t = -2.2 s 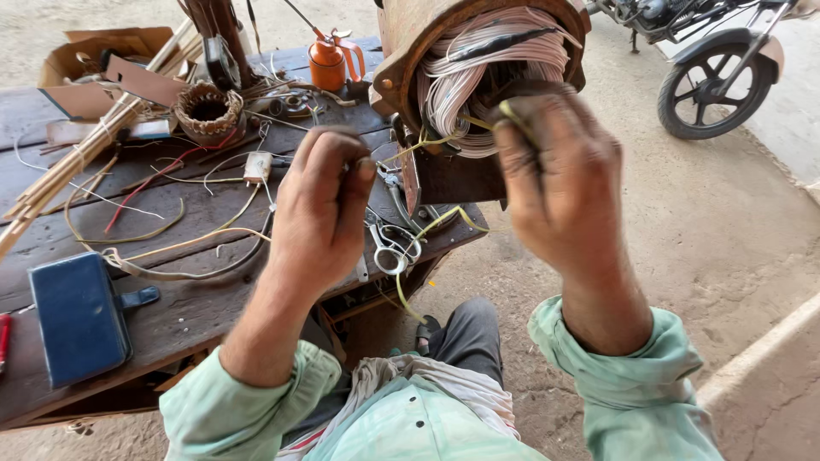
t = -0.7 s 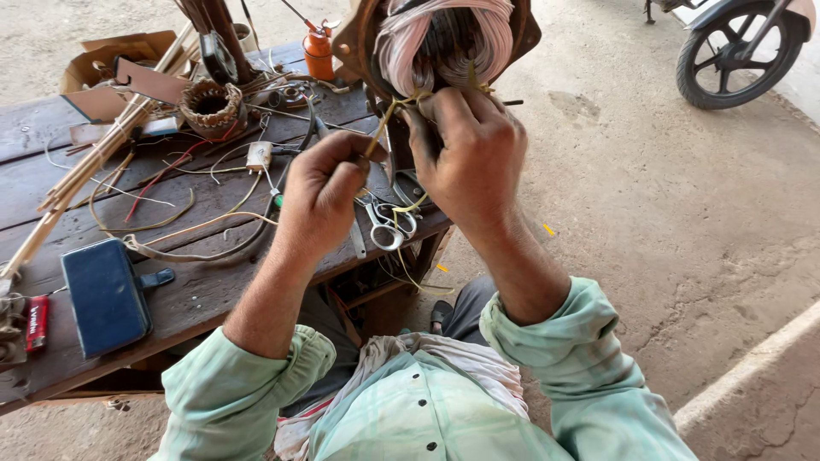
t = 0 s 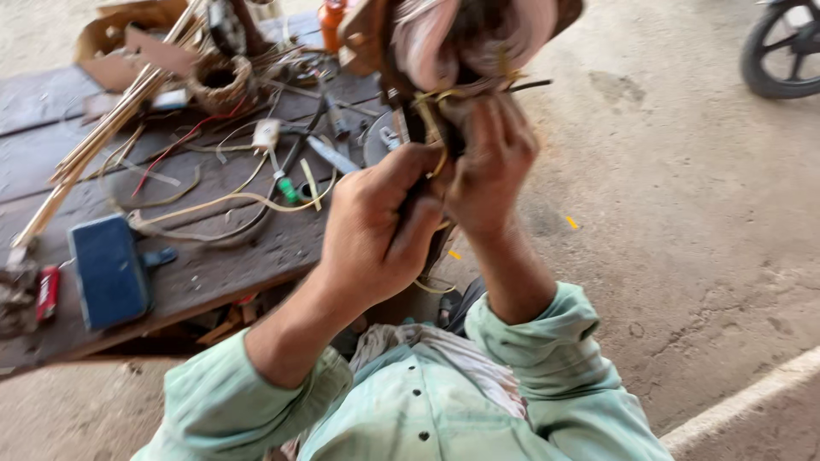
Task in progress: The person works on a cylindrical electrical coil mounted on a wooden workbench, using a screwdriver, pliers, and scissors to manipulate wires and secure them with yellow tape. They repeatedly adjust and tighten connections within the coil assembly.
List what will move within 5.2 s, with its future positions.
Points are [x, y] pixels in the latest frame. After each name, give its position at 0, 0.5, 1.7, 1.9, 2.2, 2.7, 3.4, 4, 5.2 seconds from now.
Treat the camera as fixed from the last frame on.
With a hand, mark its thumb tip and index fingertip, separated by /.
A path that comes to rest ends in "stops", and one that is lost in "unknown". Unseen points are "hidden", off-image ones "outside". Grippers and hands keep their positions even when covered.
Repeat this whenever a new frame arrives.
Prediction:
yellow binding tape strip: [429, 122] [455, 141] [428, 125] [426, 107] [423, 114] [437, 124] [432, 109] [415, 112] [447, 129]
left hand: [428, 194]/[442, 170] [418, 182]/[416, 167] [420, 170]/[399, 177] [421, 170]/[408, 177] [426, 175]/[424, 174] [399, 161]/[394, 155] [412, 226]/[419, 211] [381, 180]/[404, 147] [396, 262]/[402, 247]
right hand: [440, 127]/[454, 107] [473, 197]/[497, 193] [440, 145]/[444, 116] [448, 112]/[422, 68] [442, 124]/[410, 89] [489, 86]/[536, 69] [490, 140]/[483, 148] [466, 107]/[465, 108] [433, 208]/[423, 170]

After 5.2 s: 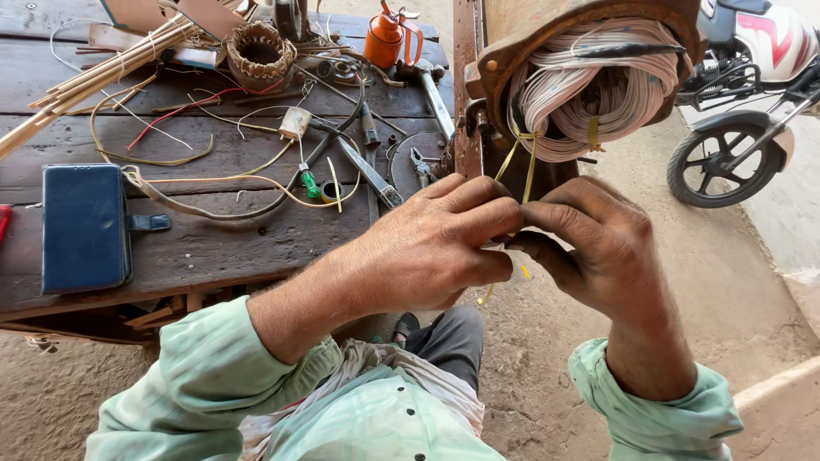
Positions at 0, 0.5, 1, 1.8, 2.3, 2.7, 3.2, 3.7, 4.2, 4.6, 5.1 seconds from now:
yellow binding tape strip: [528, 173] [567, 163] [536, 137] [535, 173] [555, 196] [534, 195] [519, 207] stops
large metal scissors: [375, 182] [375, 182] [375, 182] [375, 182] [375, 182] [375, 182] [375, 182] [416, 262] [416, 261] stops
left hand: [474, 287]/[490, 274] [542, 206]/[552, 184] [425, 129]/[429, 121] [490, 209]/[453, 201] [489, 229]/[455, 218] [423, 163]/[424, 119] [562, 184]/[487, 79] [532, 126]/[491, 82] [531, 112]/[525, 79] [528, 99]/[513, 63] [532, 104]/[518, 66]
right hand: [513, 243]/[523, 207] [577, 212]/[604, 206] [654, 192]/[656, 188] [626, 225]/[630, 231] [589, 296]/[585, 280] [476, 225]/[467, 230] [393, 236]/[398, 220] [403, 258]/[414, 239] [403, 261]/[414, 240] [407, 260]/[415, 226] [407, 261]/[416, 226]

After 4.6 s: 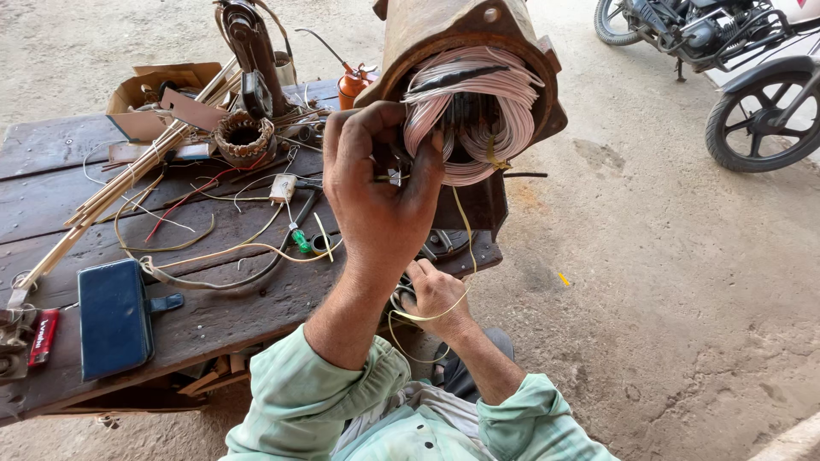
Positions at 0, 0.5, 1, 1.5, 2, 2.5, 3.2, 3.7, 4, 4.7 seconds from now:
yellow binding tape strip: [468, 230] [468, 230] [468, 230] [468, 230] [468, 230] [410, 195] [410, 185] [410, 191] [367, 211] [320, 249]
large metal scissors: [401, 292] [401, 294] [411, 301] [396, 274] [426, 293] [473, 338] [489, 263] [502, 246] [485, 272] [378, 239]
left hand: [428, 139]/[400, 113] [436, 141]/[410, 112] [433, 138]/[416, 118] [414, 134]/[386, 91] [456, 196]/[373, 141] [410, 210]/[379, 141] [371, 213]/[379, 183] [377, 213]/[394, 172] [343, 219]/[351, 181] [312, 252]/[317, 246]
right hand: [403, 296]/[405, 262] [403, 297]/[407, 262] [397, 298]/[414, 280] [400, 292]/[404, 264] [428, 317]/[443, 308] [489, 384]/[482, 386] [557, 333]/[529, 316] [546, 320]/[558, 292] [534, 320]/[530, 319] [389, 273]/[408, 266]

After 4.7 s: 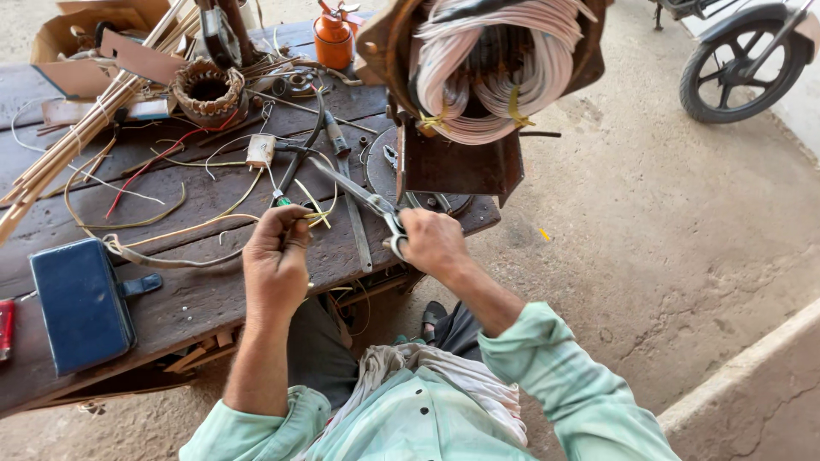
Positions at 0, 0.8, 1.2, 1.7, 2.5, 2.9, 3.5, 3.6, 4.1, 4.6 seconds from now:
yellow binding tape strip: [311, 218] [399, 187] [440, 110] [441, 53] [463, 76] [443, 61] [466, 67] [445, 69] [433, 32] [464, 70]
large metal scissors: [375, 205] [410, 213] stops
left hand: [305, 222]/[311, 215] [400, 191]/[369, 141] [440, 101]/[426, 34] [430, 49]/outside [452, 73]/[460, 37] [460, 59]/[444, 35] [465, 49]/outside [458, 61]/outside [473, 53]/outside [461, 61]/outside
right hand: [386, 240]/[405, 232] [417, 249]/[426, 230] [540, 81]/[591, 41] [561, 35]/[579, 20] [544, 54]/[573, 55] [524, 64]/[572, 64] [543, 27]/[583, 21] [534, 39]/[579, 2] [530, 66]/outside [526, 77]/[559, 2]

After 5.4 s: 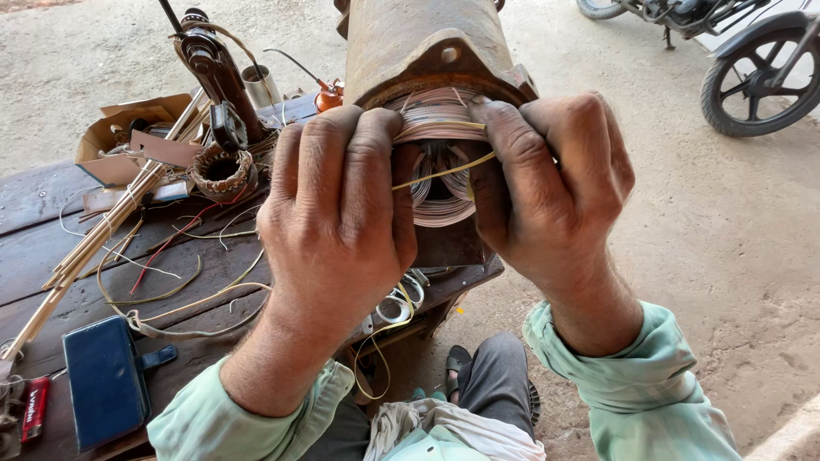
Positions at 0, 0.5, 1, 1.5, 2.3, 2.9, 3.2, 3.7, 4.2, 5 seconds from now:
yellow binding tape strip: [442, 173] [418, 168] [284, 248] [347, 351] [416, 336] [447, 303] [438, 327] [429, 356] [423, 341] [383, 350]
yellow tape offcut: hidden hidden hidden hidden [299, 372] [318, 289] [271, 286] hidden hidden hidden
green-handled screwdriver: hidden hidden hidden [286, 272] [286, 272] [286, 272] [286, 272] [286, 272] [262, 215] [287, 253]
left hand: [394, 156]/[387, 102] [389, 152]/[371, 116] [298, 245]/[288, 229] [332, 337]/[357, 342] [231, 330]/[253, 324] [307, 320]/[303, 312] [274, 296]/[267, 293] [284, 241]/[267, 221] [252, 210]/[248, 201] [234, 231]/[250, 236]
right hand: [476, 137]/[488, 106] [458, 138]/[476, 109] [498, 294]/[514, 271] [381, 395]/[373, 371] [421, 343]/[428, 338] [478, 321]/[478, 308] [468, 335]/[468, 323] [450, 368]/[452, 351] [450, 351]/[451, 333] [405, 353]/[404, 316]

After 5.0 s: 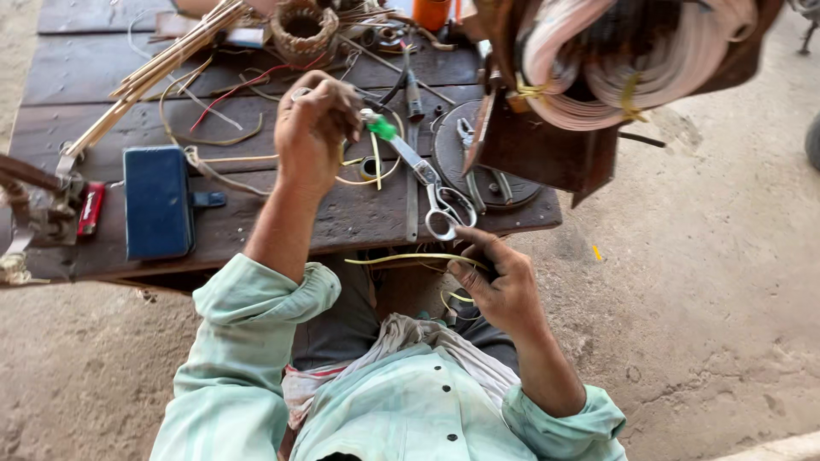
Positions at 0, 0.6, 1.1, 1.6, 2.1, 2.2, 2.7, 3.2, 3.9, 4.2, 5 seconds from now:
yellow binding tape strip: [429, 256] [451, 267] [702, 179] [625, 186] [553, 166] [548, 163] [567, 151] [498, 198] [467, 231] [586, 270] [625, 278]
green-handled screwdriver: [374, 123] [485, 241] [793, 198] [726, 186] [659, 197] [671, 195] [658, 189] [635, 200] [601, 191] [713, 177] [752, 176]
left hand: [323, 84]/[336, 96] [401, 179]/[454, 164] [539, 235]/[581, 143] [613, 194]/[611, 92] [608, 198]/[602, 104] [605, 197]/[602, 106] [623, 190]/[613, 108] [553, 161]/[545, 101] [539, 180]/[540, 159] [548, 187]/[565, 173] [586, 212]/[609, 190]
right hand: [451, 265]/[458, 231] [484, 261]/[494, 228] [755, 200]/outside [712, 180]/[759, 136] [624, 181]/[700, 138] [639, 180]/[716, 140] [629, 183]/[709, 130] [605, 196]/[680, 139] [570, 186]/[646, 104] [666, 179]/[693, 98] [727, 174]/[748, 75]

